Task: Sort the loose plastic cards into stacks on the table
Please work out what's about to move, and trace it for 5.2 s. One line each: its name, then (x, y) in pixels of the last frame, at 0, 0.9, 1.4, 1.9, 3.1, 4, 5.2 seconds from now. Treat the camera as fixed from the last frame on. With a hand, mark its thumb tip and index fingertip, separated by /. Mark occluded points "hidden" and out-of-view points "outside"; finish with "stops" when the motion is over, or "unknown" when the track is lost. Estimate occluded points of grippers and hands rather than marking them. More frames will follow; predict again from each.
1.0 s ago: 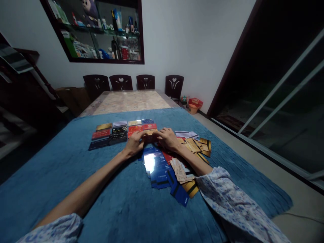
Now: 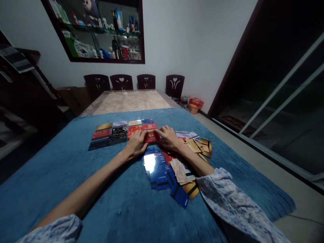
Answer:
stack of red cards: (151, 137) (151, 126) (151, 125) (151, 126) stops
left hand: (146, 143)/(148, 133) (146, 131)/(147, 125) (145, 129)/(147, 126) (144, 129)/(146, 128) (143, 130)/(146, 129) (146, 129)/(148, 128) (143, 145)/(146, 143)
right hand: (159, 140)/(154, 130) (157, 130)/(154, 123) (157, 128)/(154, 123) (157, 128)/(154, 125) (156, 128)/(154, 127) (158, 127)/(154, 127) (153, 138)/(150, 138)

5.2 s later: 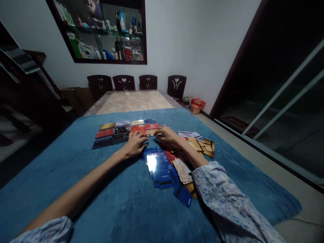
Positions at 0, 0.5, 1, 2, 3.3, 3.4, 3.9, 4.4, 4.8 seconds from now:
stack of blue cards: (150, 151) (150, 151) (148, 149) (145, 147) (143, 141) (143, 141) (143, 142) stops
left hand: (146, 145)/(149, 142) (144, 150)/(147, 146) (143, 147)/(146, 145) (142, 152)/(144, 146) (136, 143)/(141, 138) (136, 143)/(142, 137) (139, 149)/(143, 138) stops
right hand: (156, 138)/(153, 137) (153, 149)/(150, 144) (152, 148)/(149, 144) (152, 146)/(150, 143) (154, 141)/(148, 136) (155, 141)/(147, 135) (154, 145)/(147, 136) (153, 146)/(147, 137) (151, 148)/(148, 138)

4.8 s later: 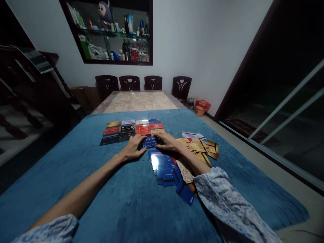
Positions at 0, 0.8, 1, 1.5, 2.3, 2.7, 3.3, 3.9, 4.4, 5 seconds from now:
stack of blue cards: (150, 142) (150, 139) (151, 134) (155, 121) (156, 116) (156, 117) (156, 117) (156, 117) (157, 118) (160, 119)
left hand: (146, 148)/(148, 138) (147, 145)/(148, 137) (149, 141)/(149, 134) (150, 130)/(151, 125) (151, 123)/(152, 119) (151, 123)/(153, 121) (150, 124)/(152, 123) (151, 124)/(153, 122) (152, 121)/(154, 121) (158, 123)/(160, 121)
right hand: (155, 147)/(152, 137) (158, 143)/(154, 135) (160, 140)/(156, 132) (162, 130)/(158, 124) (161, 122)/(159, 118) (161, 123)/(159, 120) (161, 123)/(159, 121) (162, 122)/(158, 122) (163, 122)/(159, 121) (169, 122)/(164, 122)

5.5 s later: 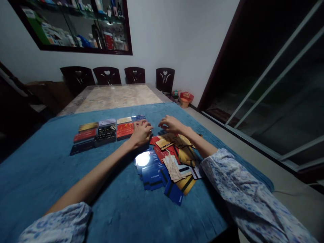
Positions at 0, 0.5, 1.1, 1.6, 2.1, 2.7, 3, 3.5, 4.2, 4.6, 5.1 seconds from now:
left hand: (151, 132)/(154, 130) (163, 145)/(163, 141) (162, 148)/(161, 148) (160, 146)/(160, 148) (161, 148)/(160, 149) (153, 142)/(160, 139) (153, 142)/(160, 135) (154, 143)/(161, 134) (153, 143)/(158, 132) (154, 144)/(158, 134) (155, 145)/(157, 137)
right hand: (162, 127)/(158, 128) (168, 139)/(165, 139) (169, 146)/(167, 144) (168, 143)/(165, 142) (168, 145)/(166, 144) (172, 139)/(166, 135) (171, 138)/(165, 132) (171, 139)/(163, 133) (169, 141)/(164, 130) (168, 142)/(164, 131) (169, 142)/(164, 133)

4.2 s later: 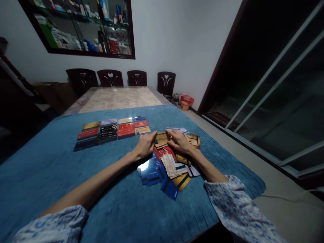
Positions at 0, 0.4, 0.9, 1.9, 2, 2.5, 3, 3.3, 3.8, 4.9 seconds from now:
stack of gold cards: (161, 138) (161, 138) (161, 139) (149, 133) (147, 132) (142, 129) stops
left hand: (152, 142)/(158, 132) (154, 144)/(157, 134) (154, 144)/(156, 137) (144, 139)/(147, 133) (142, 138)/(144, 133) (137, 135)/(138, 133) (136, 135)/(137, 133) (136, 135)/(138, 133) (136, 135)/(139, 133) (138, 133)/(140, 135)
right hand: (168, 141)/(163, 130) (167, 142)/(163, 131) (167, 142)/(163, 133) (157, 138)/(155, 132) (156, 137)/(153, 131) (151, 133)/(148, 128) (149, 132)/(147, 130) (149, 132)/(147, 130) (149, 132)/(147, 131) (158, 129)/(154, 127)

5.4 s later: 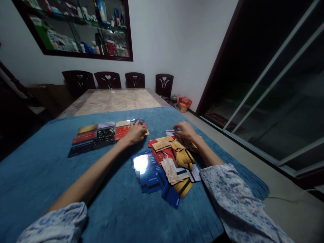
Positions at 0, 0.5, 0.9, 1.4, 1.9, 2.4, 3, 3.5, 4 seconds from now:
stack of lavender cards: (172, 132) (172, 133) (171, 133) (169, 131) (168, 131) (167, 131) (164, 130) (163, 132) (164, 129)
left hand: (143, 135)/(146, 138) (159, 135)/(162, 137) (163, 136)/(169, 137) (162, 136)/(167, 136) (161, 136)/(164, 136) (159, 135)/(164, 133) (157, 134)/(163, 130) (156, 133)/(162, 134) (156, 130)/(159, 132)
right hand: (176, 131)/(173, 130) (179, 133)/(177, 133) (175, 133)/(174, 134) (172, 132)/(167, 128) (170, 132)/(171, 133) (165, 134)/(167, 133) (167, 135)/(165, 133) (167, 134)/(162, 131) (171, 128)/(167, 128)

